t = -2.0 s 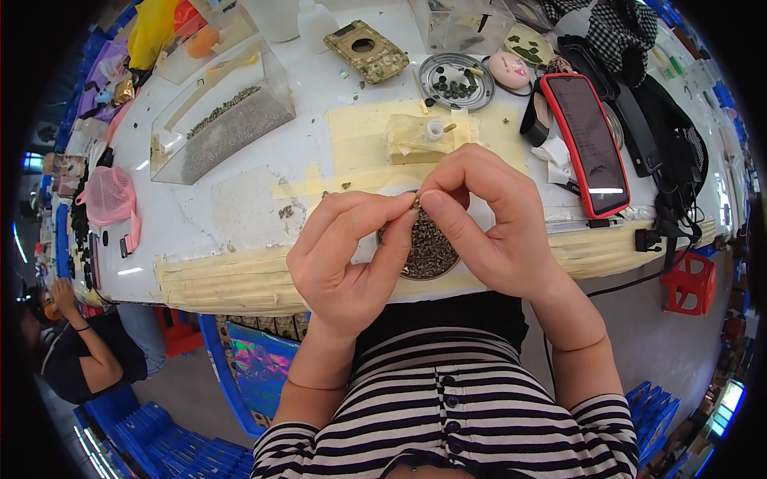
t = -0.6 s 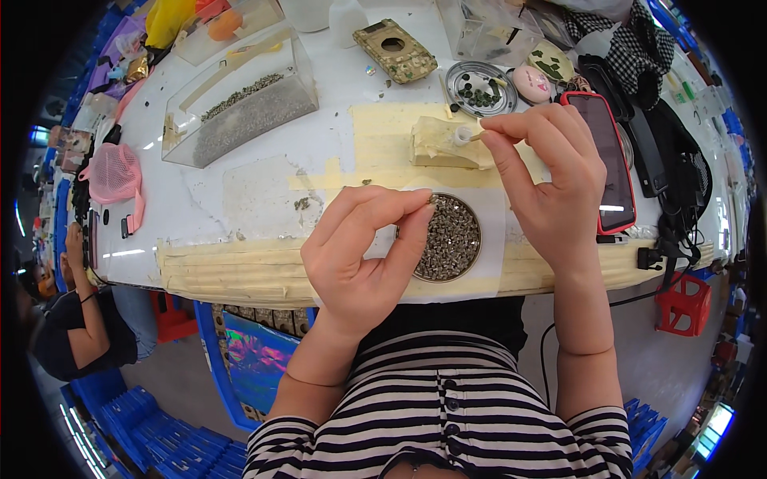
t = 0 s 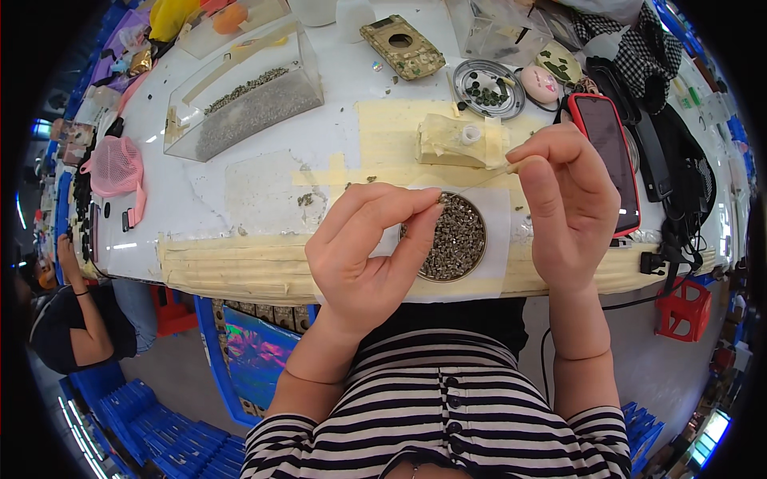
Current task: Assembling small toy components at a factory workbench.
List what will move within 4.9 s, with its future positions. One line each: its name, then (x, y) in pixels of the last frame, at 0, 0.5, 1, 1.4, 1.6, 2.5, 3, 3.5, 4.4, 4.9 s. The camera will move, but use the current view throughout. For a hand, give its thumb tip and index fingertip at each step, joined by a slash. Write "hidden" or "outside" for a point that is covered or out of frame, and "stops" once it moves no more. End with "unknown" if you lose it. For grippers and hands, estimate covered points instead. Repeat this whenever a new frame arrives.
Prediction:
thin wooden glue applicator stick: (505, 170) (497, 170) (498, 166) (487, 127) stops
tiny olive camouflage toy part: (440, 199) (440, 198) (439, 198) (438, 198) (435, 200) (452, 204) (454, 216) (441, 207) (452, 214) (444, 200)
right hand: (510, 163)/(519, 157) (497, 163)/(507, 161) (506, 158)/(513, 157) (511, 125)/(521, 121) (488, 164)/(496, 147) (459, 209)/(469, 201) (458, 212)/(457, 216) (451, 229)/(453, 206) (452, 228)/(453, 207) (449, 221)/(455, 195)

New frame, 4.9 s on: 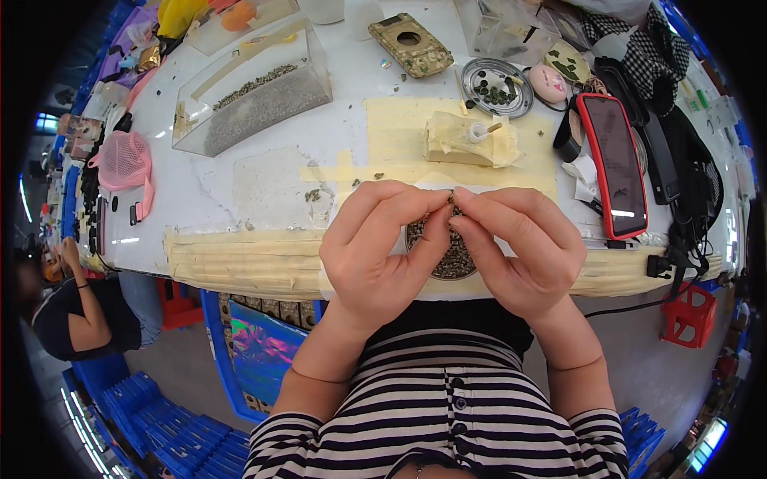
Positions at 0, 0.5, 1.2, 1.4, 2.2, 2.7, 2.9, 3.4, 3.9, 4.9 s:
tiny olive camouflage toy part: (452, 198) (461, 209) (461, 202) (453, 199) (464, 207) (459, 202) (464, 206) (471, 208) (468, 215) (463, 208)
left hand: (438, 207)/(437, 191) (443, 215)/(446, 198) (443, 209)/(447, 194) (442, 205)/(442, 191) (444, 215)/(448, 201) (440, 210)/(445, 195) (445, 215)/(450, 201) (457, 217)/(460, 198) (455, 219)/(455, 206) (446, 212)/(453, 194)
right hand: (456, 218)/(463, 192) (456, 227)/(460, 206) (462, 216)/(473, 198) (459, 213)/(464, 194) (463, 220)/(461, 200) (463, 210)/(468, 194) (467, 210)/(471, 203) (475, 204)/(473, 208) (472, 210)/(463, 210) (466, 210)/(468, 201)

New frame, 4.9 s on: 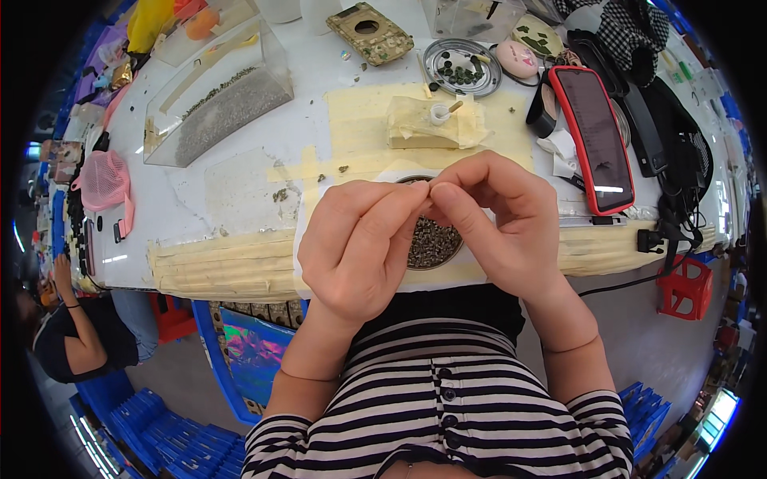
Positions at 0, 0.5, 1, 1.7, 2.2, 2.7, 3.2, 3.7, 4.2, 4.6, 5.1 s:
tiny olive camouflage toy part: (429, 194) (432, 205) (429, 217) (429, 190) (431, 202) (428, 199) (423, 195) (426, 204) (430, 211) (428, 193) (429, 204)
left hand: (414, 200)/(415, 180) (420, 205)/(416, 197) (422, 221)/(415, 203) (415, 196)/(413, 179) (418, 208)/(414, 193) (412, 200)/(411, 193) (413, 196)/(409, 182) (414, 207)/(410, 200) (420, 213)/(417, 198) (416, 198)/(414, 185) (414, 206)/(414, 192)
right hand: (432, 195)/(435, 187) (441, 196)/(430, 201) (437, 203)/(419, 212) (433, 194)/(439, 193) (439, 189)/(423, 202) (437, 198)/(428, 196) (432, 197)/(431, 199) (437, 194)/(419, 203) (437, 201)/(424, 206) (436, 193)/(438, 191) (439, 193)/(424, 201)

